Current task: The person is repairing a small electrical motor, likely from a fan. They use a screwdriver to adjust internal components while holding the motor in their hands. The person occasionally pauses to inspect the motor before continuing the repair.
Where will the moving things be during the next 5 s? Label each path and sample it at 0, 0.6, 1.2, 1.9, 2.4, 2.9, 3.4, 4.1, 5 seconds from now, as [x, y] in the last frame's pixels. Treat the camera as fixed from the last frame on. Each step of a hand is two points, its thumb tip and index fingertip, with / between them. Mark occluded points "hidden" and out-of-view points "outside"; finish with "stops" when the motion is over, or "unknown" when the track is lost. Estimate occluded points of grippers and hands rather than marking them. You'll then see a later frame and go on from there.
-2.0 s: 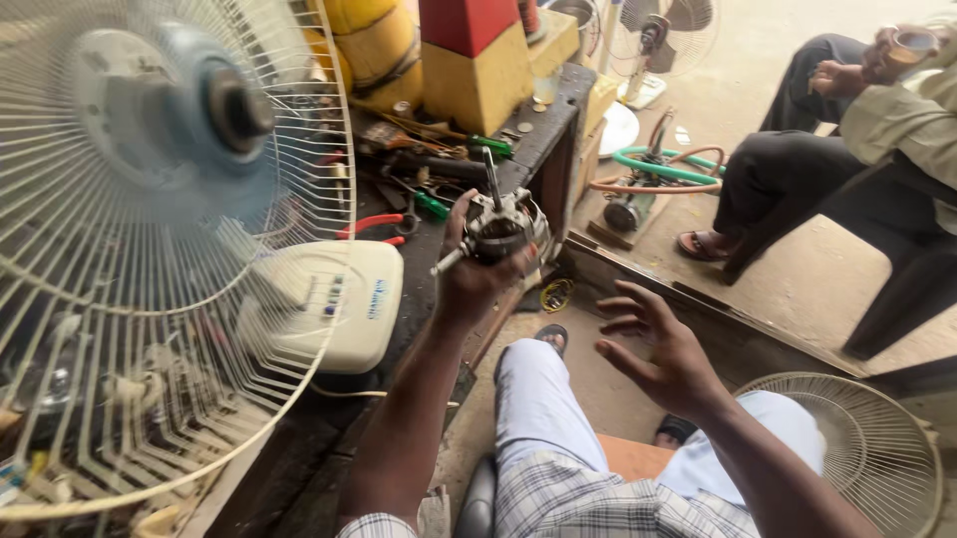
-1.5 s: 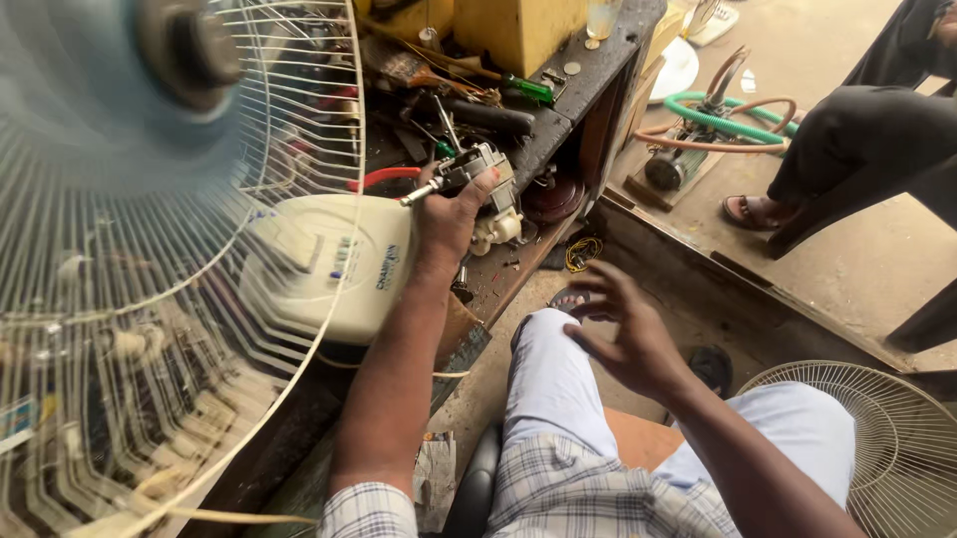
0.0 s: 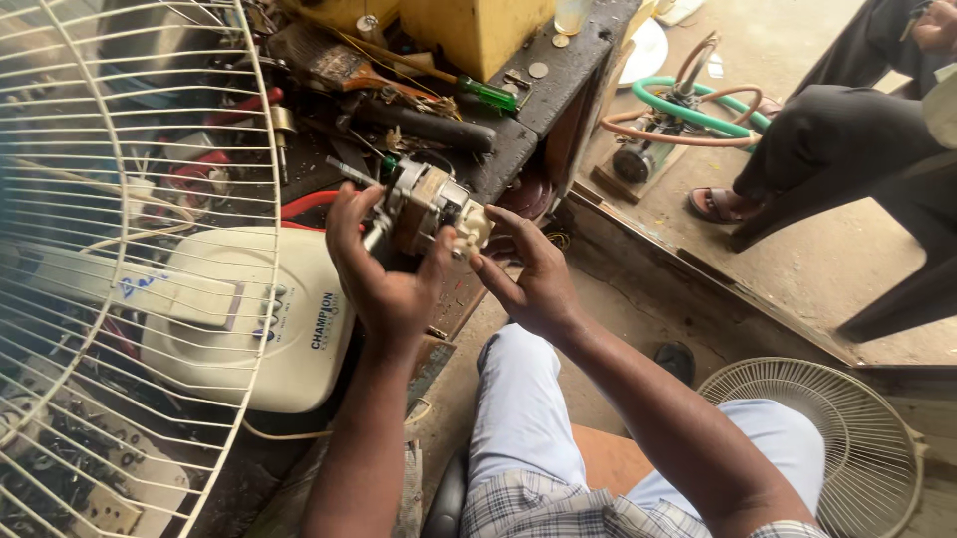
small metal fan motor with white gearbox: [429, 209] [420, 212] [421, 217] [410, 205] [414, 202] [419, 183] [422, 169] [422, 179] [420, 181]
green-handled screwdriver: [387, 163] [387, 163] [388, 164] [374, 147] [388, 145] [553, 187] [553, 219] [504, 191] [492, 178]
left hand: [442, 232]/[364, 197] [433, 236]/[359, 195] [457, 248]/[380, 197] [431, 228]/[367, 181] [430, 231]/[376, 177] [450, 199]/[378, 166] [436, 186]/[383, 127] [420, 196]/[388, 147] [419, 200]/[386, 149]
right hand: [473, 262]/[489, 208] [483, 184]/[484, 151] [442, 194]/[401, 168] [425, 189]/[385, 166] [435, 189]/[412, 153] [601, 185]/[591, 181] [599, 231]/[589, 216] [535, 204]/[539, 196] [522, 189]/[534, 175]

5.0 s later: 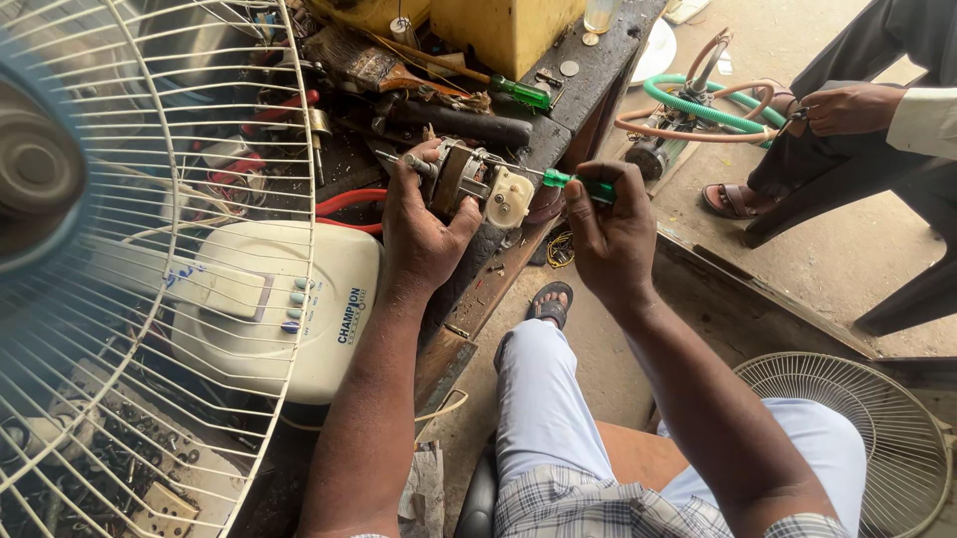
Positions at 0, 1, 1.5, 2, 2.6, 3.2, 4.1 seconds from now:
green-handled screwdriver: [546, 176] [542, 184] stops
left hand: [466, 202]/[437, 152] [505, 207]/[439, 154] [463, 177]/[438, 157] stops
right hand: [570, 188]/[581, 174] [568, 196]/[571, 188] [566, 196]/[559, 186] [547, 188]/[534, 207] [552, 183]/[577, 154] [558, 205]/[578, 176] [569, 202]/[572, 185]

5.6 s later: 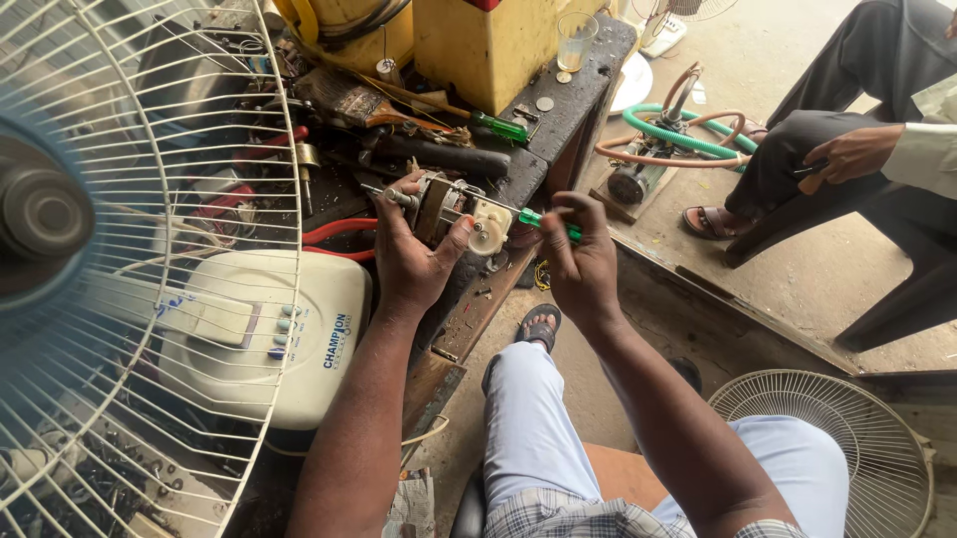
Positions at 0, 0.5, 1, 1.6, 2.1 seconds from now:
green-handled screwdriver: [522, 215] [522, 214] [542, 218] outside outside
right hand: [546, 222]/[549, 207] [541, 227]/[550, 209] [568, 234]/[580, 210] outside outside

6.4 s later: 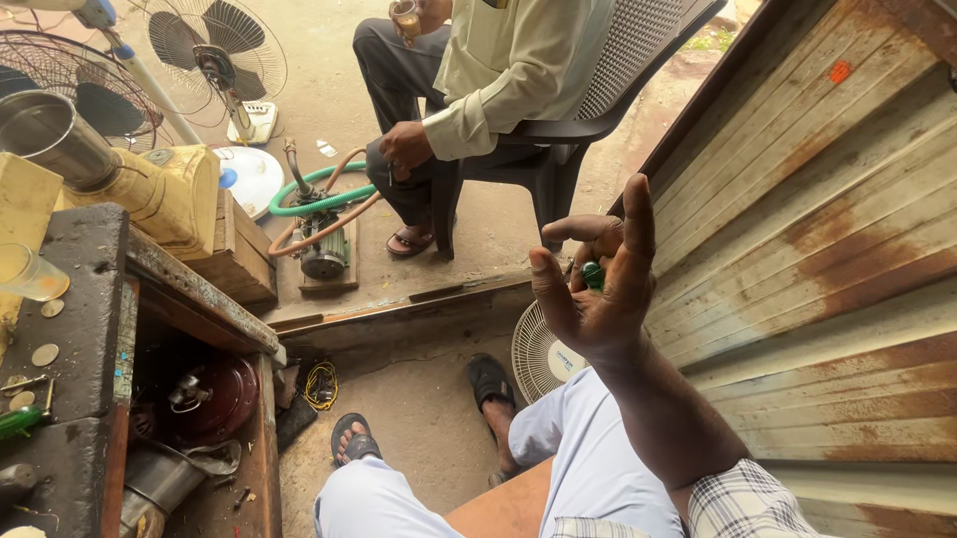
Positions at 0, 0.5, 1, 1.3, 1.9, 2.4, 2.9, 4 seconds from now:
small metal fan motor with white gearbox: hidden hidden hidden [197, 519] [475, 443] stops
green-handled screwdriver: [594, 275] [571, 279] [631, 333] [613, 366] [590, 410] [577, 434] [569, 430] [565, 432]
right hand: [535, 252]/[644, 183] [518, 256]/[607, 188] [564, 303]/[686, 234] [477, 399]/[484, 368] [488, 450]/[478, 423] [492, 443]/[488, 430] [497, 436]/[481, 423] [501, 432]/[503, 427]

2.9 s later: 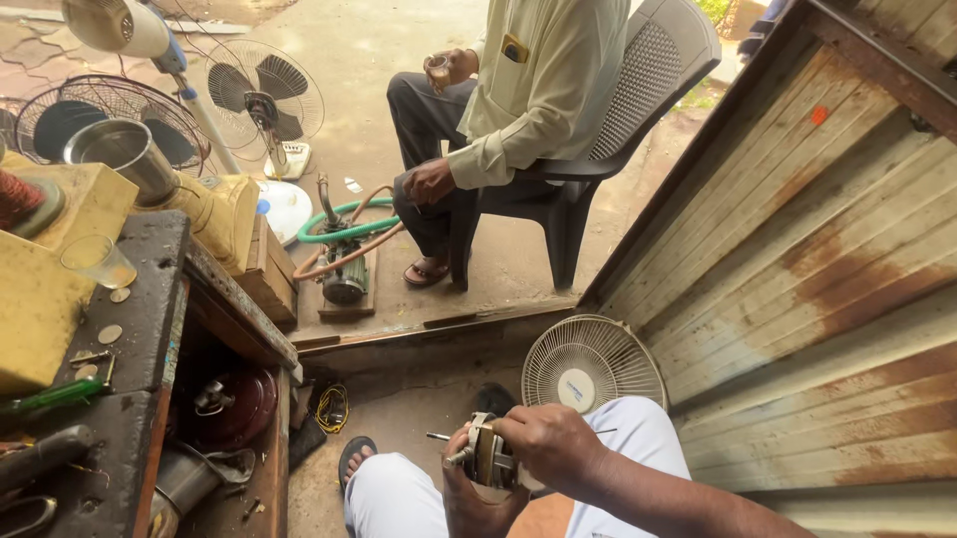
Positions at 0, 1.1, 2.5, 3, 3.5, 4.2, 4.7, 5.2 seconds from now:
green-handled screwdriver: [580, 435] [575, 442] [547, 444] [544, 442] [566, 445] stops
right hand: [511, 440]/[496, 425] [514, 439]/[516, 434] stops

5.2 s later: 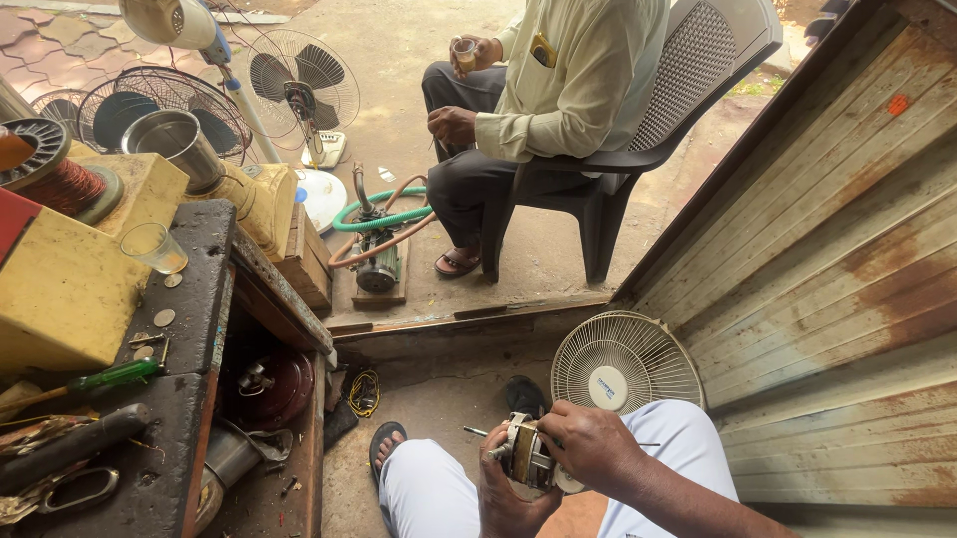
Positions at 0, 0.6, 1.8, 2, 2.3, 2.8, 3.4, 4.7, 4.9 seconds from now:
green-handled screwdriver: [604, 444] [601, 447] [620, 429] [625, 425] [614, 448] [618, 452] [589, 440] [628, 449] [624, 452]
right hand: [541, 439]/[547, 432] [544, 442]/[544, 430] [607, 524]/[607, 487] [537, 441]/[527, 402] [546, 454]/[535, 431] [552, 440]/[559, 440] [552, 442]/[563, 436] stops

